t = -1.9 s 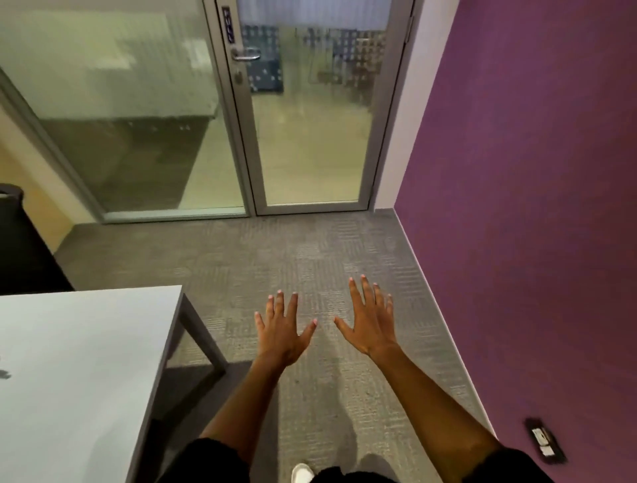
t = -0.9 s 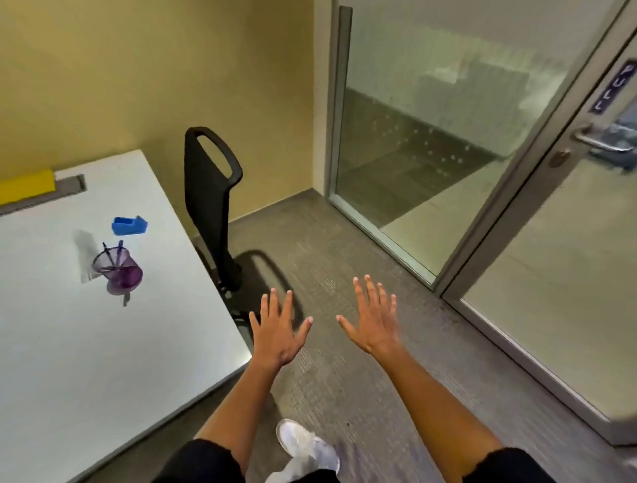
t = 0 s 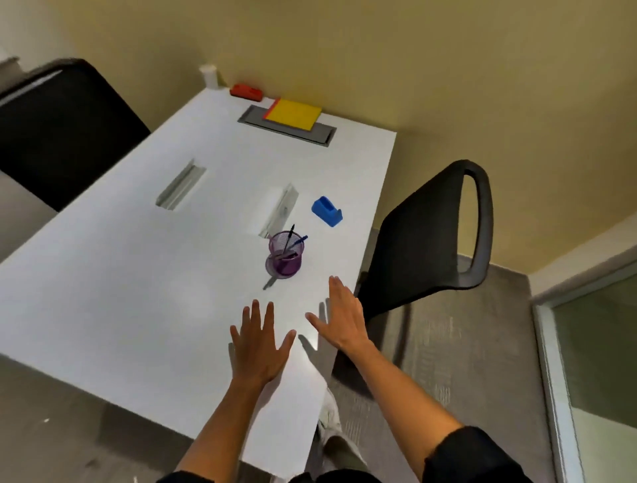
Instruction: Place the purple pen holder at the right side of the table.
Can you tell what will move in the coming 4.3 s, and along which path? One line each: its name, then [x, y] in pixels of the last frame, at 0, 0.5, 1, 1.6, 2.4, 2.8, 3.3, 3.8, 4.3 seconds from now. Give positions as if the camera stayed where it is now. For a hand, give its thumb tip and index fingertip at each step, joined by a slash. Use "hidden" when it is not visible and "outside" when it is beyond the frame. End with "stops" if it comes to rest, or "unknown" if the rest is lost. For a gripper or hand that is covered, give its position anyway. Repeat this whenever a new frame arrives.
purple mesh pen holder: [286, 254] [286, 254] [285, 249] [326, 288] [496, 355] [588, 318] [603, 240] [557, 165] [485, 130]
left hand: [293, 330]/[267, 303] [279, 291]/[249, 277] [273, 295]/[242, 284] [318, 332]/[285, 310] [480, 394]/[449, 351] [578, 336]/[543, 302] [588, 249]/[557, 226] [544, 171]/[520, 156] [482, 125]/[459, 119]
right hand: [306, 311]/[333, 276] [286, 272]/[302, 240] [275, 256]/[287, 235] [324, 310]/[334, 274] [500, 388]/[512, 346] [595, 339]/[608, 306] [606, 254]/[621, 229] [559, 175]/[568, 155] [496, 136]/[489, 119]

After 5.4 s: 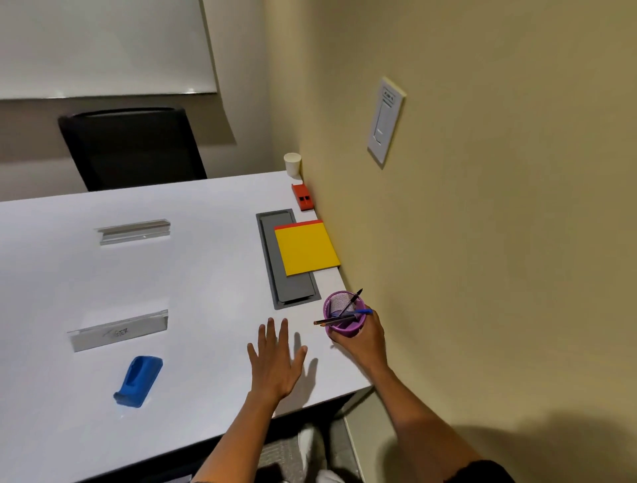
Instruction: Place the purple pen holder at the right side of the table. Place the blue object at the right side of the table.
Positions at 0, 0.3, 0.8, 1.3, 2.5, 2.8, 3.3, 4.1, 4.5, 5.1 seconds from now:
purple mesh pen holder: [344, 314] [337, 290] [330, 280] [336, 279] stops
blue tape dispenser: [138, 381] [138, 381] [138, 381] [138, 381] [138, 381] [138, 381] [138, 381] [135, 390] [172, 373] [299, 331]
left hand: [302, 344]/[282, 318] [297, 322]/[277, 301] [296, 304]/[279, 285] [289, 303]/[271, 285] [245, 336]/[218, 318] [194, 373]/[161, 355] [104, 441]/[58, 424] [80, 460]/[29, 459] [120, 425]/[78, 416] [232, 361]/[207, 337]
right hand: [327, 332]/[355, 304] [320, 303]/[345, 283] [316, 289]/[340, 274] [320, 286]/[345, 273] [268, 321]/[285, 292] [223, 348]/[238, 306] [151, 410]/[150, 361] [148, 381]/[124, 373] [186, 370]/[175, 355] [301, 340]/[310, 324]

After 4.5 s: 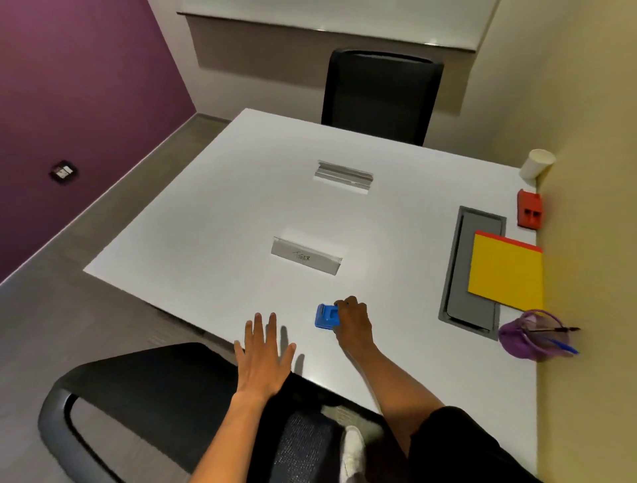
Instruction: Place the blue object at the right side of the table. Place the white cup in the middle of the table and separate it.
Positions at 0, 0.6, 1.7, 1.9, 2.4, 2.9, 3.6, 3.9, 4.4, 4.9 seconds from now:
blue tape dispenser: [329, 317] [465, 365] [534, 391] [534, 392] [533, 391] [535, 393] [534, 404] stops
left hand: [291, 340]/[269, 312] [396, 355]/[382, 315] [438, 373]/[426, 331] [435, 372]/[423, 331] [437, 376]/[425, 334] [438, 374]/[424, 332] [420, 353]/[403, 313] [379, 329]/[359, 292] [281, 304]/[251, 268] [9, 368]/outside
right hand: [343, 325]/[339, 305] [467, 380]/[485, 370] [524, 405]/[552, 406] [522, 402]/[552, 405] [527, 408]/[542, 395] [528, 410]/[550, 400] [454, 356]/[481, 338] [413, 323]/[438, 298] [314, 297]/[336, 259] [75, 328]/[97, 266]

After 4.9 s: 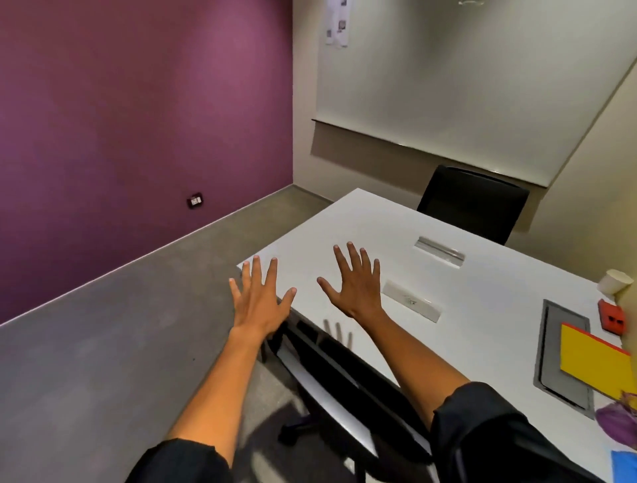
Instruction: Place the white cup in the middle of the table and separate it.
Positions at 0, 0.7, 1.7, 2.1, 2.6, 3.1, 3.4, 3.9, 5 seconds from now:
left hand: [293, 286]/[272, 257] [111, 292]/[85, 273] [174, 185]/[169, 175] [220, 163]/[221, 154] [287, 143]/[289, 136] [339, 137]/[345, 132] [361, 137]/[369, 134] [414, 145]/[423, 143] [518, 177]/[535, 179]
right hand: [321, 277]/[338, 246] [139, 263]/[154, 232] [186, 180]/[203, 170] [235, 163]/[251, 157] [296, 145]/[312, 142] [345, 139]/[360, 139] [367, 140]/[381, 142] [419, 148]/[432, 151] [528, 178]/[541, 183]

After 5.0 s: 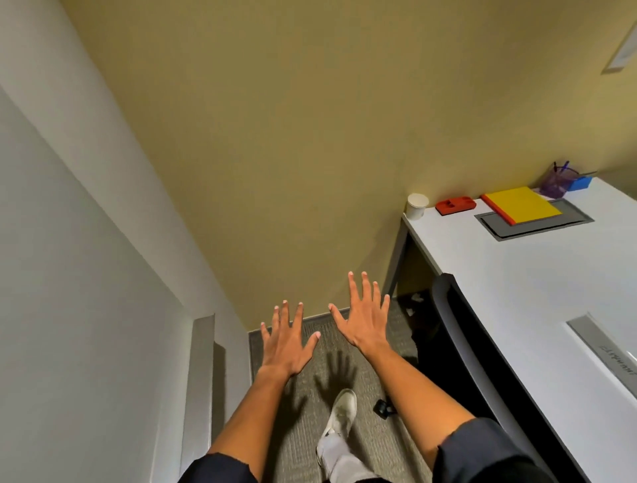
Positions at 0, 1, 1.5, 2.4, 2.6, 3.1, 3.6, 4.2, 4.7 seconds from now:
white paper cup: [416, 206] [416, 206] [415, 207] [524, 228] [587, 262] outside outside hidden hidden
white paper cup: hidden [416, 189] [418, 196] [528, 214] [595, 247] outside hidden hidden hidden
left hand: [317, 329]/[297, 301] [399, 216]/[394, 202] [410, 213]/[409, 203] [503, 228]/[511, 219] [561, 263]/[572, 250] outside outside unknown
right hand: [331, 303]/[354, 272] [408, 209]/[436, 203] [409, 207]/[423, 205] [505, 224]/[536, 229] [562, 255]/[602, 266] outside outside unknown

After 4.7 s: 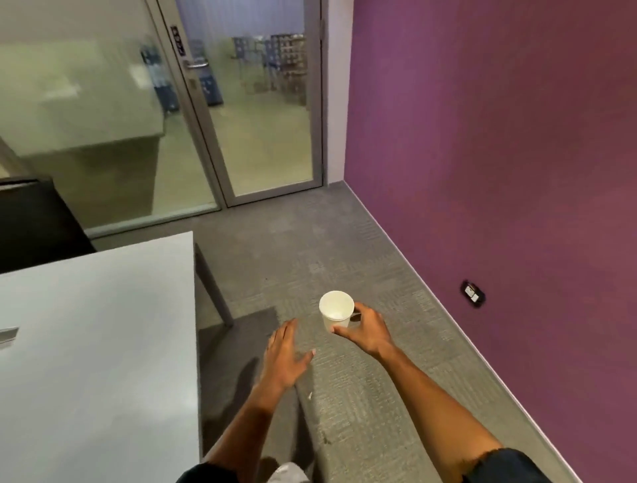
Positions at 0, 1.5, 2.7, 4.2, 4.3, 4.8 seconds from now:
white paper cup: [336, 311] [62, 331] [81, 342] [71, 346] stops
white paper cup: [336, 305] [57, 328] [74, 338] [33, 315] [44, 311] [73, 310]
left hand: [315, 349]/[294, 317] [80, 360]/[41, 387] [72, 353]/[65, 355] [46, 369]/[61, 365] [53, 370]/[60, 365] [97, 353]/[73, 373]
right hand: [332, 332]/[346, 305] [81, 335]/[64, 329] [76, 339]/[71, 342] [37, 309]/[39, 307] [51, 306]/[51, 304] [76, 306]/[80, 302]

